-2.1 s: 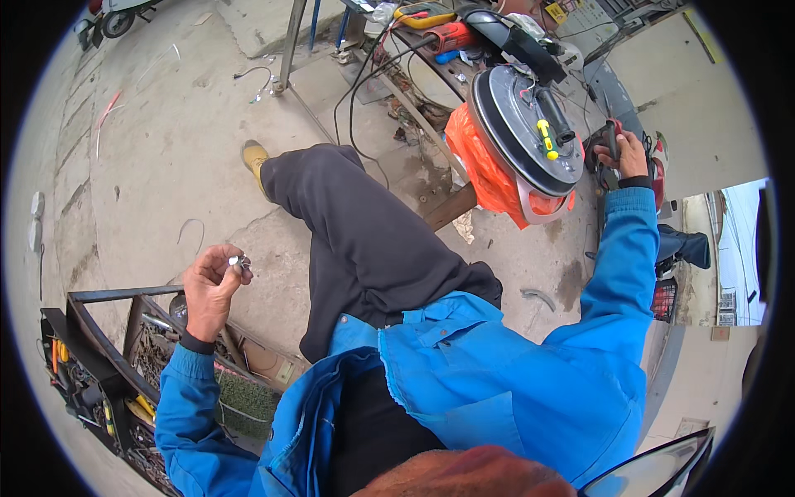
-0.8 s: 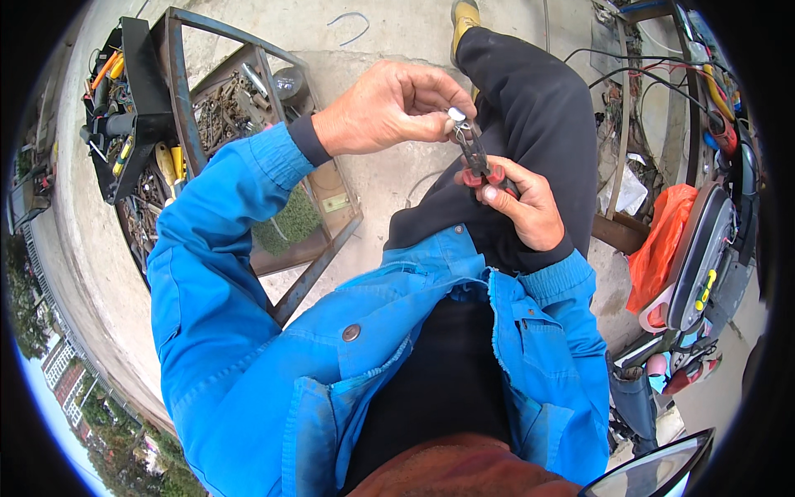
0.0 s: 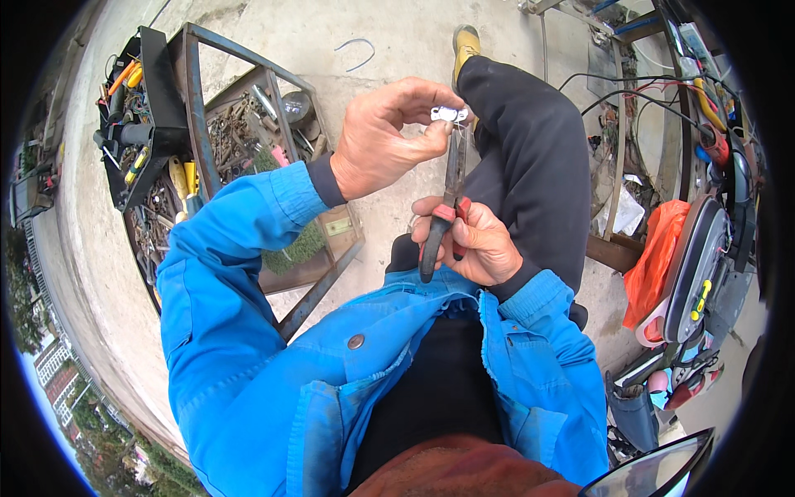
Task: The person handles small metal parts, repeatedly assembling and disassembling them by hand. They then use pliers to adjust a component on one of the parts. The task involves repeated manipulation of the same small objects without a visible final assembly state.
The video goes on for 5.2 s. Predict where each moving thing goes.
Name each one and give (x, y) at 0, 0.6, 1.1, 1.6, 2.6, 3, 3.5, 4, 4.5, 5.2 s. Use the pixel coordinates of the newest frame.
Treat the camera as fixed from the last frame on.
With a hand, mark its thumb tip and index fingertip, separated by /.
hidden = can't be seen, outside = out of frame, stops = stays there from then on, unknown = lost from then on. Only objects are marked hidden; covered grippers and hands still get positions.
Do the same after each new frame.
red and black needle-nose pliers: (450, 204) (451, 194) (450, 190) (471, 186) (527, 190) (527, 189) (524, 183) (524, 184) (518, 199) (485, 203)
small silver metal part with wire leads: (448, 114) (449, 112) (450, 110) (456, 117) (463, 157) (460, 167) (457, 172) (457, 170) (459, 172) (470, 152)
left hand: (444, 126)/(456, 102) (445, 127)/(454, 95) (443, 125)/(451, 94) (448, 129)/(460, 106) (450, 166)/(473, 146) (451, 165)/(466, 159) (444, 170)/(456, 166) (454, 184)/(470, 162) (458, 179)/(470, 176) (466, 155)/(474, 146)
right hand: (461, 220)/(416, 203) (462, 213)/(417, 196) (459, 206)/(423, 191) (470, 203)/(447, 191) (540, 210)/(528, 178) (549, 203)/(531, 177) (552, 191)/(535, 169) (551, 193)/(533, 170) (515, 223)/(512, 198) (495, 217)/(464, 215)

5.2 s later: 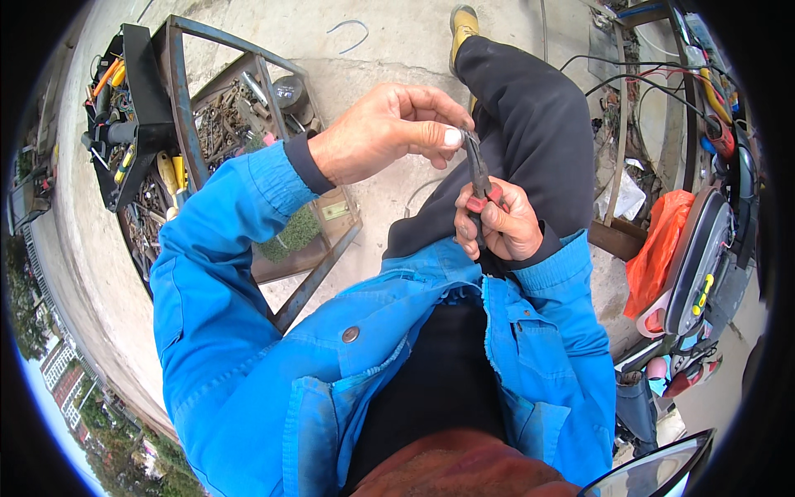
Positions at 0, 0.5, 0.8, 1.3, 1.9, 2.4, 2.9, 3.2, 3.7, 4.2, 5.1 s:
red and black needle-nose pliers: (482, 190) (472, 182) (471, 183) (469, 186) (485, 183) (481, 173) (478, 180) (481, 171) (491, 165) (490, 156) (486, 150)
small silver metal part with wire leads: (466, 137) (462, 121) (458, 127) (460, 131) (464, 127) (458, 122) (457, 128) (456, 124) (461, 121) (457, 111) (453, 102)
left hand: (461, 140)/(470, 130) (454, 120)/(460, 109) (453, 127)/(462, 117) (454, 137)/(459, 127) (459, 132)/(470, 121) (459, 131)/(466, 111) (454, 138)/(469, 118) (454, 148)/(465, 117) (456, 140)/(476, 111) (452, 124)/(467, 99) (450, 119)/(464, 92)
right hand: (493, 205)/(460, 202) (490, 192)/(450, 190) (487, 196)/(446, 191) (479, 193)/(440, 188) (487, 213)/(472, 197) (459, 200)/(471, 168) (487, 212)/(457, 193) (465, 199)/(462, 187) (460, 183)/(470, 165) (462, 161)/(475, 144) (461, 160)/(470, 144)

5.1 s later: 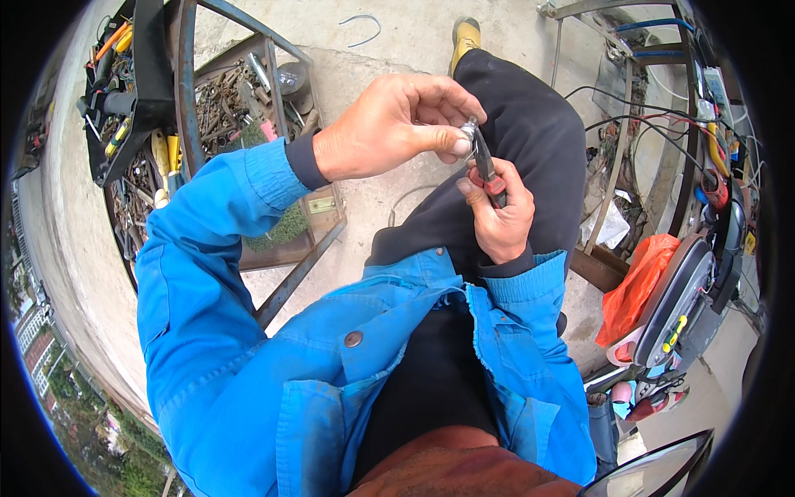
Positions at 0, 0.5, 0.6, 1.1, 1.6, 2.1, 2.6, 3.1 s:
red and black needle-nose pliers: (489, 175) (485, 185) (484, 186) (482, 183) (479, 192) (481, 196) (493, 198) (472, 177)
small silver metal part with wire leads: (470, 129) (473, 144) (473, 143) (469, 137) (467, 138) (459, 152) (441, 174) (428, 166)
left hand: (465, 146)/(482, 120) (461, 151)/(488, 130) (459, 151)/(487, 131) (464, 150)/(484, 126) (463, 149)/(481, 131) (454, 159)/(475, 152) (439, 186)/(452, 173) (422, 167)/(431, 159)
right hand: (463, 182)/(474, 167) (460, 206)/(461, 191) (459, 208)/(461, 195) (460, 206)/(457, 190) (481, 211)/(448, 197) (471, 219)/(464, 210) (493, 216)/(497, 195) (495, 180)/(493, 174)

